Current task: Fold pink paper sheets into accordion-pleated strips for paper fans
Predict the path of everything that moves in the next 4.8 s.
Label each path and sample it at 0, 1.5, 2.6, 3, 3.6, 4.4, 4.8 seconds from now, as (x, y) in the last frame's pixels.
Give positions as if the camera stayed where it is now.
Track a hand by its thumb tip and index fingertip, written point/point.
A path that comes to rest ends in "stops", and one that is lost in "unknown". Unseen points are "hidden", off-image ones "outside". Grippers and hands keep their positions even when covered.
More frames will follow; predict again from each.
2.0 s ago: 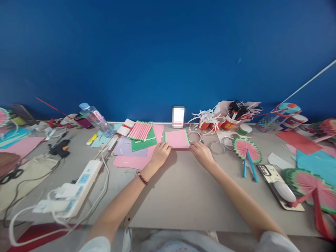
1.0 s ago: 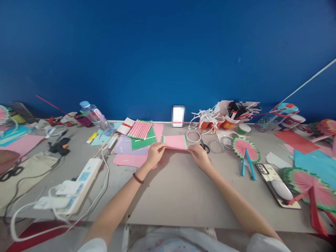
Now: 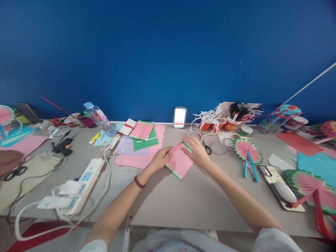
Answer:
pink paper sheet with green edges: (180, 161) (179, 143) stops
left hand: (171, 152)/(176, 150) (168, 154)/(172, 154) (180, 150)/(178, 151) (179, 150)/(179, 151) (178, 150)/(179, 151) (177, 151)/(179, 152) (169, 148)/(171, 150)
right hand: (182, 148)/(180, 140) (190, 153)/(187, 154) (190, 149)/(189, 151) (191, 151)/(189, 152) (192, 153)/(190, 154) stops

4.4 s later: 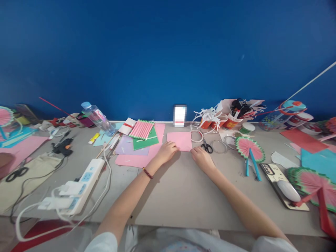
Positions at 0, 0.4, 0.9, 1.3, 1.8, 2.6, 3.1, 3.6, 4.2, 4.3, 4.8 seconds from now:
left hand: (177, 150)/(179, 151) (169, 148)/(171, 149) (170, 149)/(170, 150) (170, 149)/(170, 151) (168, 152)/(170, 152) (171, 160)/(173, 152) (173, 162)/(174, 151) (180, 165)/(178, 151) (169, 151)/(171, 151) (169, 150)/(171, 151) (173, 153)/(173, 152)
right hand: (193, 153)/(191, 155) (192, 154)/(190, 154) (190, 153)/(190, 156) (191, 154)/(191, 156) (191, 154)/(191, 156) (190, 158)/(187, 151) (188, 160)/(186, 152) (186, 162)/(181, 152) (185, 155)/(184, 151) (184, 154)/(184, 151) (187, 152)/(185, 151)

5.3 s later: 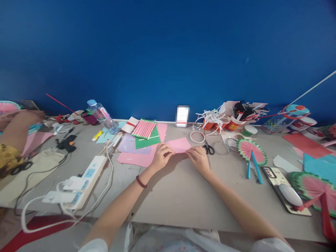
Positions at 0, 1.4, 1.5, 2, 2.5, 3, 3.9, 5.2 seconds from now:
left hand: (174, 152)/(175, 154) (179, 161)/(179, 149) (179, 161)/(178, 150) (179, 163)/(178, 151) (178, 162)/(178, 150) (174, 159)/(177, 150) (171, 151)/(172, 153) (175, 153)/(178, 152)
right hand: (188, 153)/(186, 152) (186, 160)/(185, 151) (186, 160)/(185, 151) (184, 162)/(183, 151) (185, 161)/(183, 151) (186, 159)/(183, 151) (189, 151)/(187, 151) (193, 152)/(191, 147)

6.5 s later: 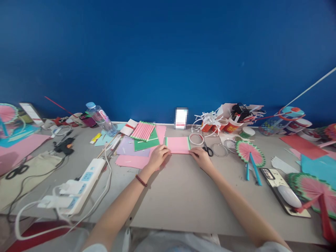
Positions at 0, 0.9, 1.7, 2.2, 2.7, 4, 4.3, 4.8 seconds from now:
left hand: (170, 153)/(171, 153) (168, 153)/(168, 156) (166, 154)/(166, 157) (172, 160)/(171, 153) (172, 163)/(170, 156) (177, 166)/(175, 153) stops
right hand: (191, 153)/(188, 152) (191, 154)/(188, 155) (192, 155)/(191, 157) (191, 161)/(187, 154) (191, 162)/(187, 154) (183, 164)/(182, 155) (182, 164)/(181, 154) (188, 161)/(186, 155)

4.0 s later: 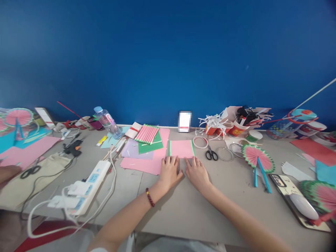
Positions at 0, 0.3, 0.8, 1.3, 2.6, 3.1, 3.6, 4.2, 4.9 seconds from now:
pink paper sheet with green edges: (182, 149) (182, 149) (181, 149) (181, 149) (181, 149) (182, 149) (181, 149) (179, 167) (181, 183)
left hand: (181, 170)/(179, 157) (182, 170)/(181, 157) (180, 169)/(178, 158) (177, 163)/(178, 159) (172, 157)/(174, 159) (170, 156)/(171, 159) (166, 151)/(169, 148) (173, 153)/(169, 145) (184, 165)/(183, 154)
right hand: (187, 168)/(186, 158) (186, 168)/(185, 157) (192, 165)/(190, 158) (194, 160)/(190, 158) (195, 156)/(193, 158) (196, 155)/(194, 158) (192, 158)/(189, 159) (182, 169)/(179, 165) (185, 163)/(185, 164)

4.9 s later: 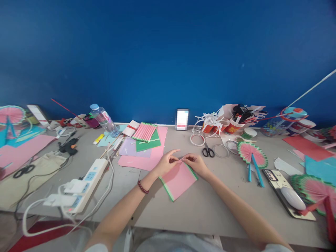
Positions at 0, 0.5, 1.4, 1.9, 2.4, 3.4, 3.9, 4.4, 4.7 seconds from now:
pink paper sheet with green edges: (178, 179) (182, 165) (180, 141) (178, 147) stops
left hand: (181, 161)/(180, 151) (171, 154)/(172, 153) (167, 152)/(170, 152) (169, 156)/(175, 155) (169, 155)/(174, 154) (171, 153)/(171, 155) (169, 153)/(170, 155) (166, 155)/(167, 157) (165, 156)/(167, 157)
right hand: (183, 159)/(182, 161) (193, 151)/(193, 152) (198, 153)/(193, 150) (191, 156)/(188, 155) (192, 155)/(187, 153) (192, 153)/(189, 154) (192, 153)/(189, 155) stops

